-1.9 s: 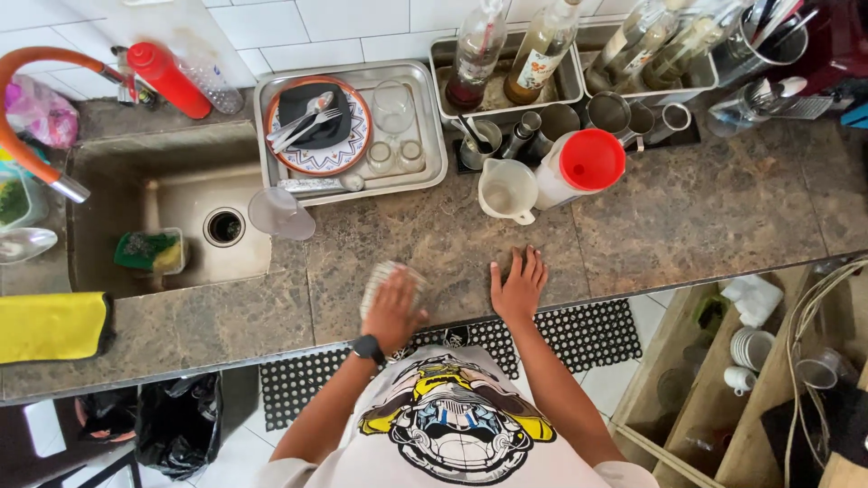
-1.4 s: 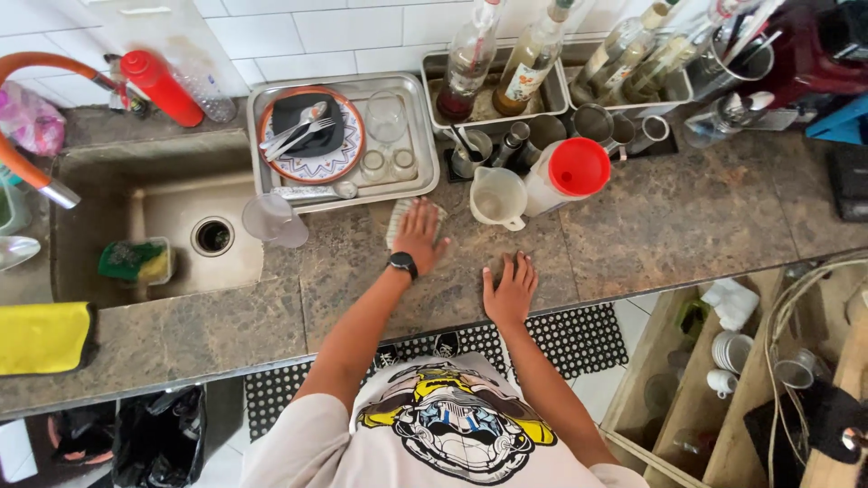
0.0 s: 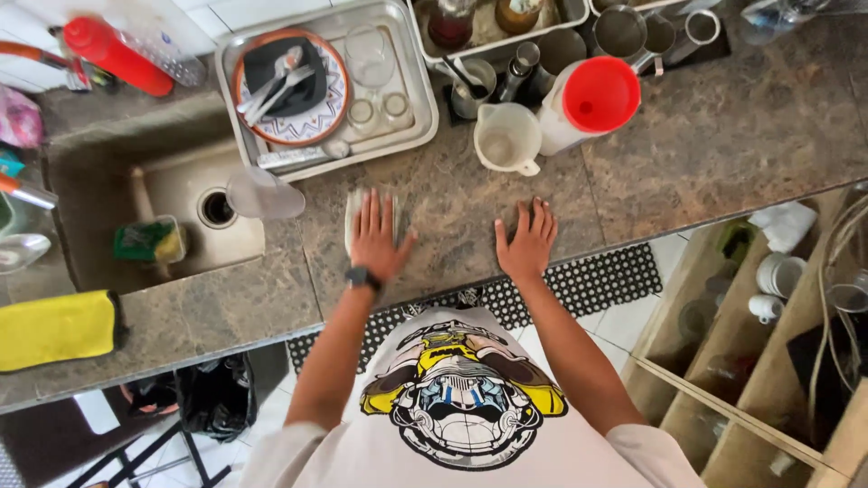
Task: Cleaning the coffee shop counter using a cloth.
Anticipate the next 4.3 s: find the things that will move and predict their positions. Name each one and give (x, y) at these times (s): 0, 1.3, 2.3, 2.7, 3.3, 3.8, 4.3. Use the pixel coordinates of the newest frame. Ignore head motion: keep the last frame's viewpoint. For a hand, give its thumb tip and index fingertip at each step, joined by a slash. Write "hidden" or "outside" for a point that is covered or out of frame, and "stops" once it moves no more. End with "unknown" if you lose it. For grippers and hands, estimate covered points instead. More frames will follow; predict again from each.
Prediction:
small grey-white striped cloth: (368, 221) (356, 280) (348, 255) (415, 253) (429, 191) (385, 219) (461, 240)
left hand: (414, 231)/(388, 195) (395, 291)/(372, 258) (391, 265)/(366, 232) (452, 279)/(441, 240) (469, 207)/(449, 169) (429, 224)/(401, 193) (497, 259)/(484, 221)
right hand: (496, 220)/(518, 204) (503, 221)/(524, 204) (505, 217)/(525, 201) (505, 220)/(525, 202) (511, 226)/(530, 205) (513, 226)/(536, 203) (541, 223)/(554, 209)

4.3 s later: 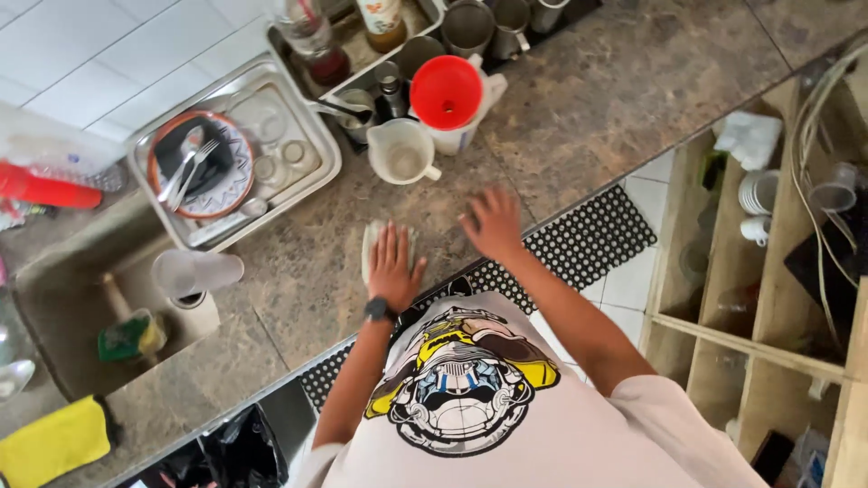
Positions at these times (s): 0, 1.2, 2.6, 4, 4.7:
small grey-white striped cloth: (387, 251) (338, 213) (358, 229) (370, 254) (345, 292)
left hand: (426, 261)/(405, 227) (380, 207)/(348, 185) (398, 233)/(373, 203) (416, 263)/(393, 231) (388, 296)/(366, 266)
right hand: (460, 216)/(469, 200) (487, 210)/(498, 191) (492, 209)/(500, 192) (493, 206)/(499, 190) (479, 215)/(500, 188)

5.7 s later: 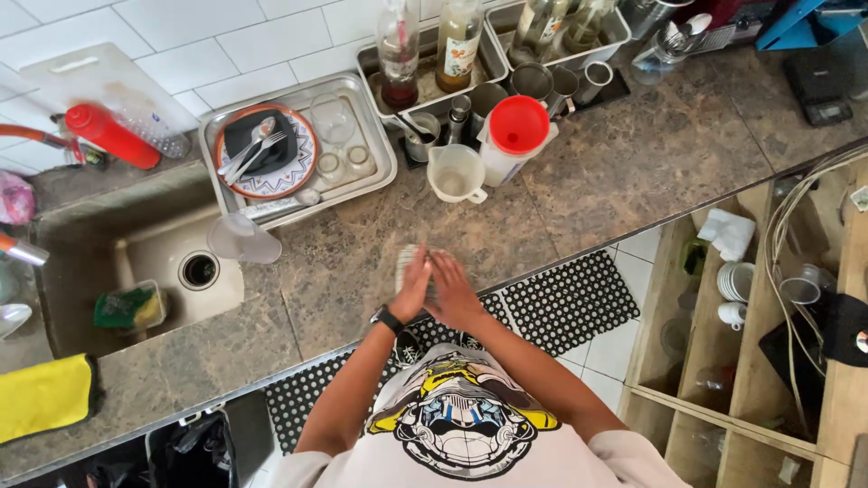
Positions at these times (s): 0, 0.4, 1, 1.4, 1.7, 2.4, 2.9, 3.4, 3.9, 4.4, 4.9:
small grey-white striped cloth: (411, 267) (551, 215) (540, 244) (504, 234) (577, 220) (607, 210) (515, 258) (502, 237) (567, 215) (571, 214) (495, 249)
left hand: (429, 262)/(424, 241) (413, 261)/(397, 234) (419, 268)/(402, 241) stops
right hand: (419, 300)/(426, 258) (534, 225)/(542, 195) (515, 252)/(525, 218) (484, 250)/(495, 219) (556, 228)/(570, 203) (585, 214)/(601, 194) (498, 265)/(494, 252) (487, 247)/(489, 218) (541, 222)/(560, 194) (547, 216)/(567, 196) (471, 255)/(485, 226)

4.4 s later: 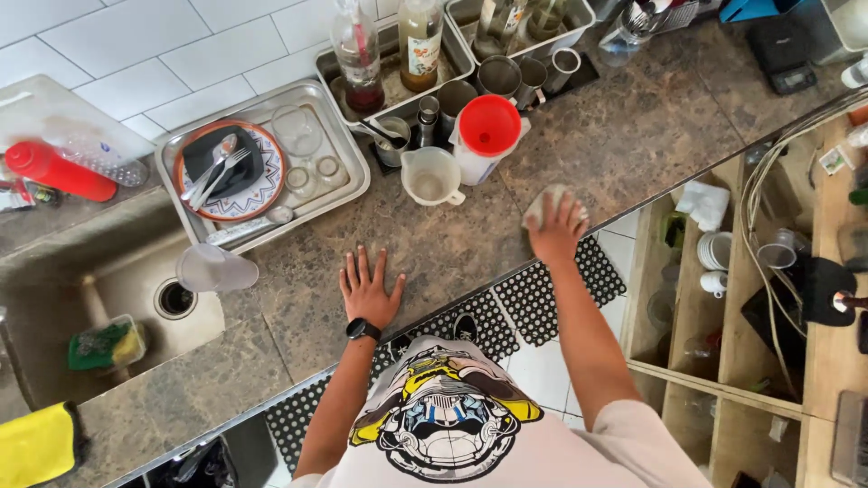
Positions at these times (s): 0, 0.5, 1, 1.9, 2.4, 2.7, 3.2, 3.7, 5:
small grey-white striped cloth: (553, 210) (480, 252) (434, 268) (467, 264) (401, 294) (508, 245) (410, 301) (505, 238) (473, 268)
left hand: (405, 278)/(384, 250) (401, 280)/(381, 252) (397, 281)/(380, 253) (380, 287)/(375, 262) (363, 291)/(354, 264) (365, 289)/(354, 264) (361, 291)/(353, 265) (365, 289)/(354, 265) (371, 293)/(358, 269)
right hand: (529, 214)/(548, 192) (456, 259)/(468, 229) (413, 290)/(417, 257) (444, 278)/(450, 245) (384, 318)/(378, 287) (483, 255)/(498, 227) (392, 326)/(390, 294) (478, 243)/(499, 216) (450, 277)/(453, 247)

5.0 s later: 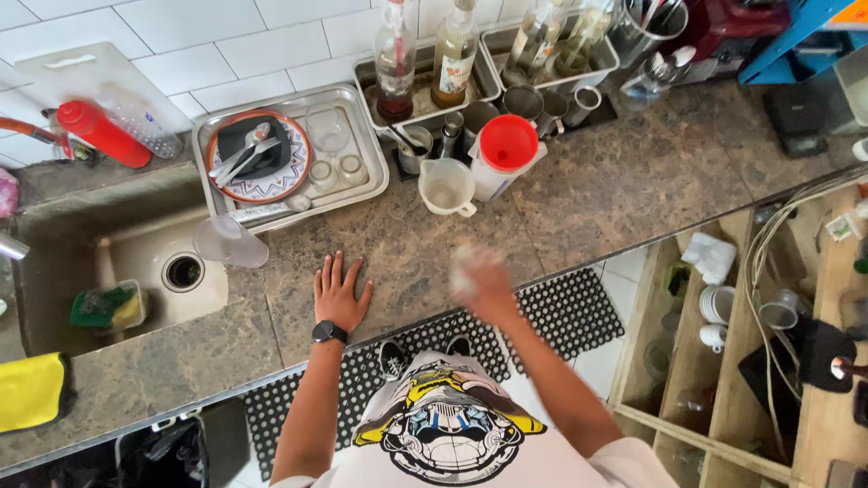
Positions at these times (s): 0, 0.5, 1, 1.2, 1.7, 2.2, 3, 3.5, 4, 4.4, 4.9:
small grey-white striped cloth: (472, 271) (478, 251) (523, 238) (463, 251) (493, 246) (499, 262) (514, 247) (503, 259) (471, 272) (517, 246) (516, 246)
right hand: (449, 278)/(455, 248) (455, 257)/(470, 229) (494, 239)/(517, 221) (439, 258)/(455, 230) (466, 250)/(486, 228) (475, 266)/(492, 241) (485, 249)/(509, 230) (477, 266)/(494, 241) (445, 283)/(459, 258) (489, 246)/(514, 227) (487, 252)/(509, 231)

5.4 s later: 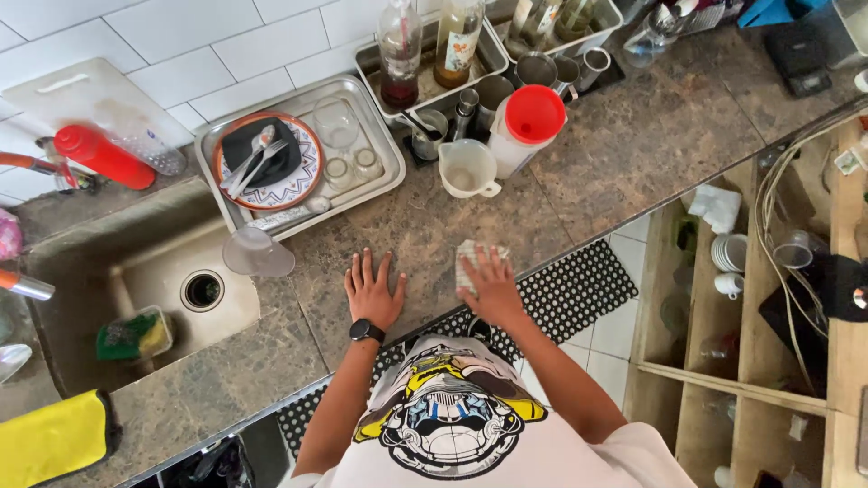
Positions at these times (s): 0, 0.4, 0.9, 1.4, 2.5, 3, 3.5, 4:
small grey-white striped cloth: (480, 266) (516, 231) (563, 224) (502, 259) (624, 182) (625, 190) (556, 227) (597, 192)
left hand: (402, 275)/(389, 253) (404, 276)/(391, 254) (403, 276)/(390, 253) (407, 276)/(393, 255) (483, 256)/(465, 238) (488, 253)/(473, 232) (492, 254)/(474, 234) (501, 259)/(470, 231)
right hand: (458, 288)/(461, 255) (492, 241)/(509, 212) (536, 228)/(556, 209) (475, 273)/(482, 240) (592, 189)/(615, 167) (599, 205)/(609, 176) (537, 251)/(537, 222) (572, 203)/(587, 177)

